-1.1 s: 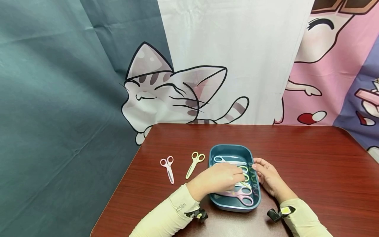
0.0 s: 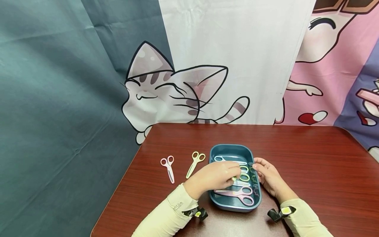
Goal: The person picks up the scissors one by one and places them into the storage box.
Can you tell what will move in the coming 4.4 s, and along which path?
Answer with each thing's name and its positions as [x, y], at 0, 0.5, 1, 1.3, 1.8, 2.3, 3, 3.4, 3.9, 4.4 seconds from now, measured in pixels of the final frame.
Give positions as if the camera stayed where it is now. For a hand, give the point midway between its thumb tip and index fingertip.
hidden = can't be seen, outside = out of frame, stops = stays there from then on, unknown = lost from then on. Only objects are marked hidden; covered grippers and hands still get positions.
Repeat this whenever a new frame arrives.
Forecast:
left hand: [235, 178] [235, 182] [235, 183] [233, 186] [228, 186] [226, 187] [228, 183] [204, 159] [170, 171] [166, 175]

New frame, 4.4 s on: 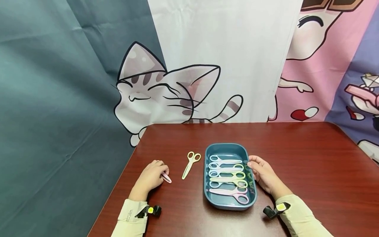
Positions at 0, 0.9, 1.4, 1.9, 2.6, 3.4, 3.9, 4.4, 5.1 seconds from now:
pink scissors: [164, 175] [190, 168] [228, 173] [239, 184] [236, 187] [230, 191] stops
left hand: [162, 177] [190, 170] [228, 175] [239, 187] [235, 190] [231, 182] [191, 159] [188, 166] [188, 168]

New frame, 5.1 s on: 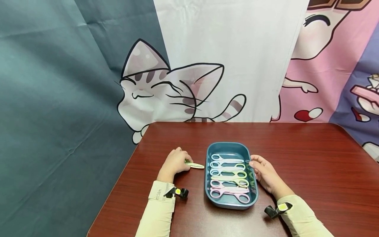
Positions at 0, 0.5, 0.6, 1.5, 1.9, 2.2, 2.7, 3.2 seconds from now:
yellow-green scissors: [189, 165] [191, 158] [191, 158] [187, 162] [188, 159] [190, 151] [227, 146] hidden
left hand: [189, 166] [190, 162] [189, 162] [189, 159] [185, 162] [188, 154] [222, 149] unknown

